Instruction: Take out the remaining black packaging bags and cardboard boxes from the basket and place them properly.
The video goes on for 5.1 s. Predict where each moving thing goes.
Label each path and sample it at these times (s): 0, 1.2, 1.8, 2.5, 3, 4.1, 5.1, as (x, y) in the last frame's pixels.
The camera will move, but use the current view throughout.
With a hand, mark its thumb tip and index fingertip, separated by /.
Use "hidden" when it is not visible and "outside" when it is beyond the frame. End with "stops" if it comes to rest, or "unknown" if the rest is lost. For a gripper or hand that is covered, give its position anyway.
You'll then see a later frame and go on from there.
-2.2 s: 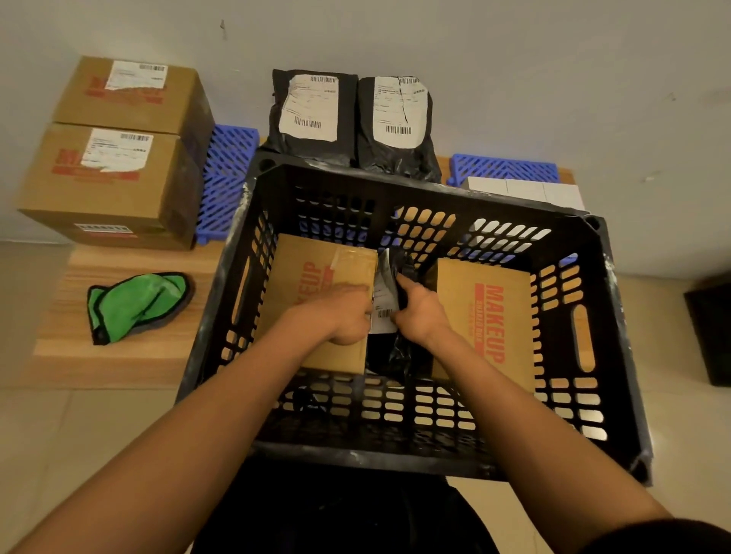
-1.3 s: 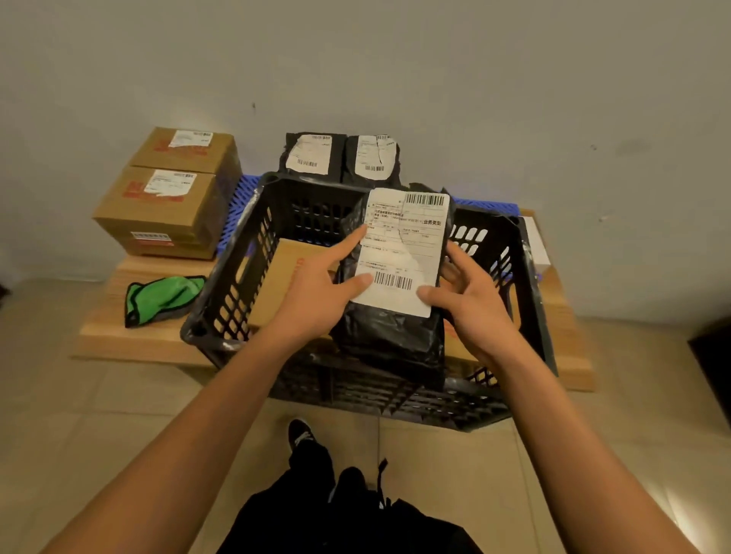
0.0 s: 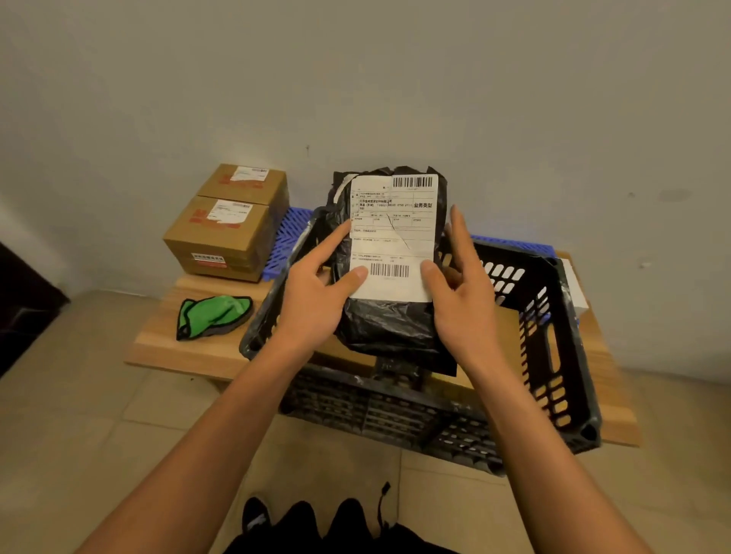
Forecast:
black plastic mailer bag with white label: (392, 265) (367, 169) (374, 159) (364, 188) (362, 182) (367, 176) (367, 176)
brown MAKEUP cardboard box: (337, 348) (337, 348) (337, 348) (337, 348) (337, 348) (342, 326) (373, 307)
left hand: (362, 270)/(352, 220) (339, 176)/(340, 152) (356, 167)/(356, 153) (354, 200)/(357, 191) (351, 190)/(351, 182) (358, 295)/(349, 279) (363, 294)/(361, 282)
right hand: (426, 263)/(457, 207) (391, 183)/(394, 152) (390, 167)/(393, 148) (369, 200)/(371, 184) (371, 193)/(377, 182) (374, 326)/(382, 317) (424, 307)/(419, 303)

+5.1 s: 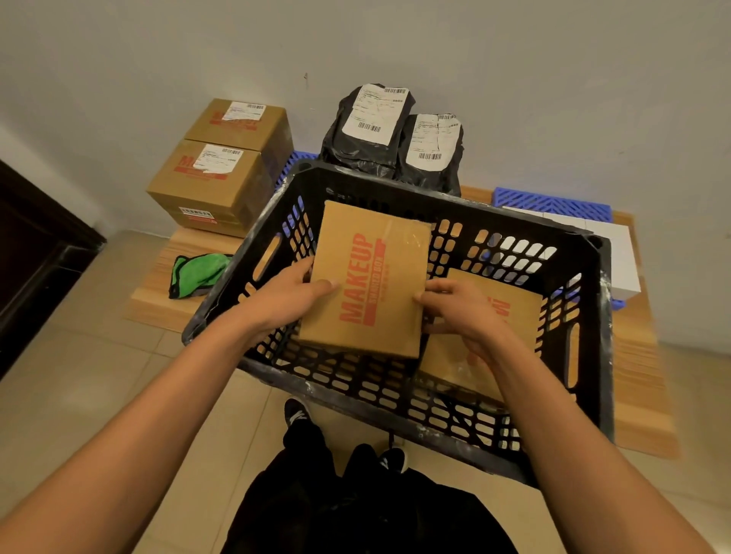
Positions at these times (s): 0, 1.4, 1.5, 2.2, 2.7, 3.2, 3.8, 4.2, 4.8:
brown MAKEUP cardboard box: (365, 280) (341, 283) (340, 286) (329, 257) (340, 245) (353, 198) (196, 112) (17, 121) (84, 154)
left hand: (334, 277)/(338, 259) (247, 235)/(278, 243) (263, 254)/(281, 250) (232, 248)/(262, 244) (260, 273)/(240, 206) (292, 256)/(281, 187) (144, 194)/(94, 112) outside (29, 186)/(18, 147)
right hand: (415, 292)/(410, 285) (406, 288)/(418, 276) (405, 285)/(418, 293) (394, 350)/(400, 291) (377, 309)/(445, 245) (374, 273)/(419, 202) (234, 185)/(250, 98) (30, 172)/(37, 101) (81, 180)/(95, 129)

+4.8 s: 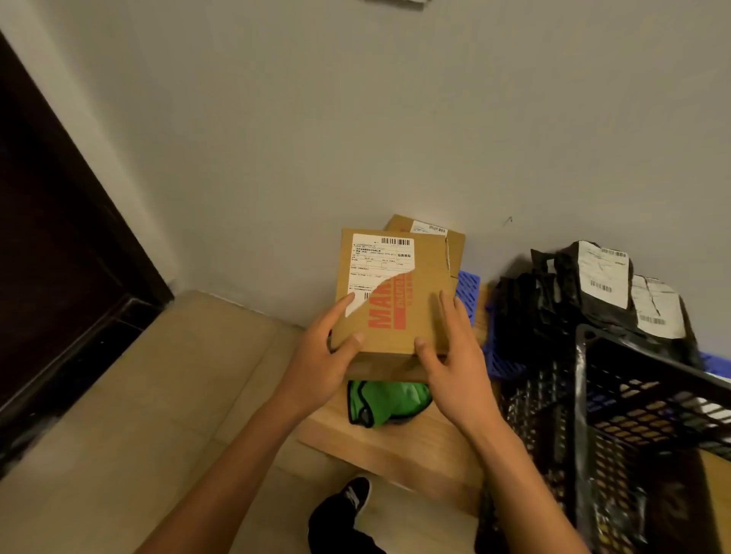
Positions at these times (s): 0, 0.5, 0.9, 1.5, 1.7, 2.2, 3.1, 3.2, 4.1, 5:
brown MAKEUP cardboard box: (395, 299) (409, 265) (414, 257) (424, 260) (429, 261) (425, 244) (428, 230) stops
left hand: (357, 333)/(354, 292) (390, 266)/(386, 237) (396, 250)/(393, 226) (369, 215)/(391, 195) (381, 219)/(398, 205) (381, 233)/(389, 219) (401, 224)/(406, 211) (404, 226)/(407, 211) (470, 298)/(479, 281) outside
right hand: (419, 337)/(444, 290) (436, 271)/(442, 251) (436, 258)/(436, 243) (374, 251)/(394, 242) (388, 260)/(401, 244) (459, 264)/(452, 243) (463, 246)/(461, 228) (460, 247)/(460, 230) (537, 342)/(545, 318) outside

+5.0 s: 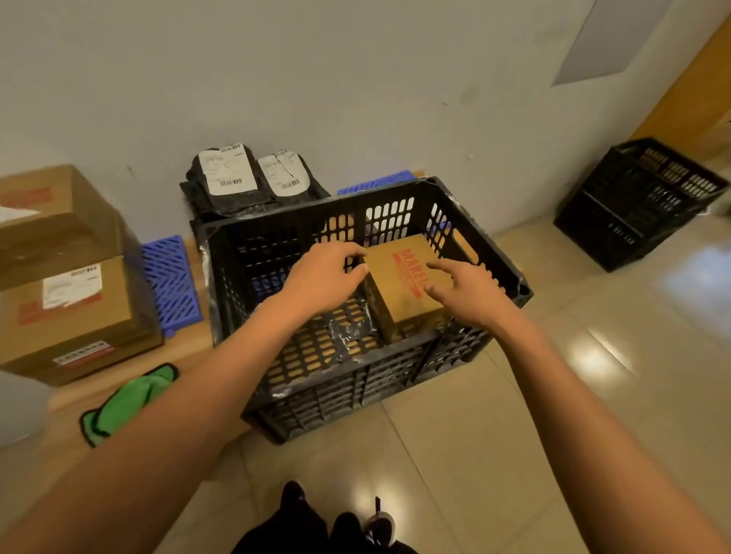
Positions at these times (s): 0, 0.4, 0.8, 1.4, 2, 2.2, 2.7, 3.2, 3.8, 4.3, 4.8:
brown MAKEUP cardboard box: (408, 283) (408, 283) (405, 279) (387, 283) (378, 277) (377, 270) (380, 240) (377, 242) (382, 222) (351, 222) (326, 252)
left hand: (367, 264)/(368, 248) (375, 265)/(374, 253) (378, 299)/(385, 284) (356, 292)/(353, 291) (342, 257)/(320, 249) (333, 244)/(321, 236) (315, 234)/(322, 238) (297, 240)/(308, 235) (345, 256)/(309, 233) (296, 263)/(275, 243) (246, 259)/(250, 251)
right hand: (423, 284)/(424, 258) (416, 283)/(418, 253) (411, 283)/(418, 255) (406, 273)/(417, 246) (406, 254)/(405, 248) (417, 245)/(408, 240) (436, 198)/(423, 205) (441, 247)/(436, 202) (461, 224)/(441, 192) (418, 205)/(409, 181) (408, 211)/(382, 199)

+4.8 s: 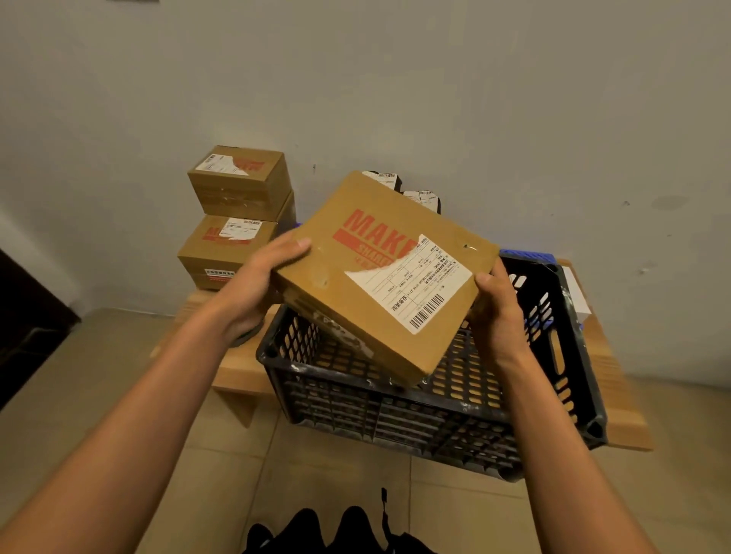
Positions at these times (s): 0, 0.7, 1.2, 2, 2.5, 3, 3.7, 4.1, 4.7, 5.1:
brown MAKEUP cardboard box: (386, 274) (378, 250) (394, 227) (330, 229) (185, 208) (166, 220) (192, 225) (198, 223) (202, 208) (210, 203)
left hand: (313, 244)/(326, 244) (304, 252)/(320, 246) (350, 265)/(318, 245) (255, 232)/(248, 211) (124, 238)/(109, 215) (122, 252)/(107, 228) (166, 250)/(153, 228) (160, 241)/(154, 210) (171, 231)/(172, 215) (177, 225)/(181, 211)
right hand: (473, 271)/(459, 253) (476, 262)/(479, 241) (419, 258)/(483, 249) (372, 241)/(411, 215) (229, 205)/(245, 178) (195, 207)/(195, 182) (224, 206)/(220, 199) (225, 202)/(226, 198) (210, 238)/(208, 219) (233, 237)/(223, 210)

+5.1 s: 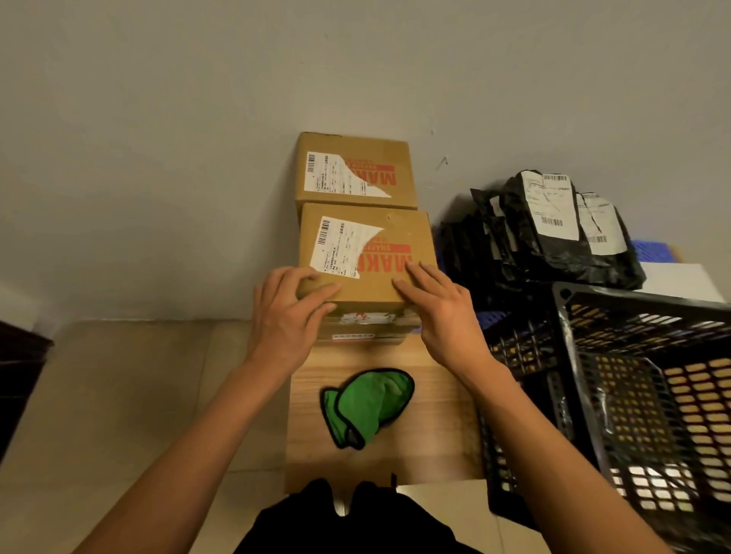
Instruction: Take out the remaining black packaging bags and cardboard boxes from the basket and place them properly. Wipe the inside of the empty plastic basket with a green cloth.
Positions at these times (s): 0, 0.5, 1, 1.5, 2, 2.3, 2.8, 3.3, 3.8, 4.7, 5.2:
brown MAKEUP cardboard box: (365, 260) (364, 262) (369, 280) stops
green cloth with black trim: (365, 406) (365, 406) (365, 406) (365, 406) (365, 406) (365, 406) (376, 401) (376, 421) (424, 501) outside outside
left hand: (327, 305)/(331, 282) (341, 309)/(342, 288) (467, 358)/(470, 338) (577, 439)/(581, 417) (451, 437)/(449, 415) (374, 422)/(373, 402) (358, 397)/(357, 373) (366, 407)/(369, 405) (400, 479)/(412, 478) outside outside
right hand: (423, 318)/(397, 277) (421, 321)/(412, 290) (524, 374)/(517, 338) (656, 461)/(643, 414) (527, 458)/(513, 419) (437, 450)/(426, 421) (382, 428)/(376, 422) (377, 430)/(373, 428) (434, 524)/(431, 514) outside outside

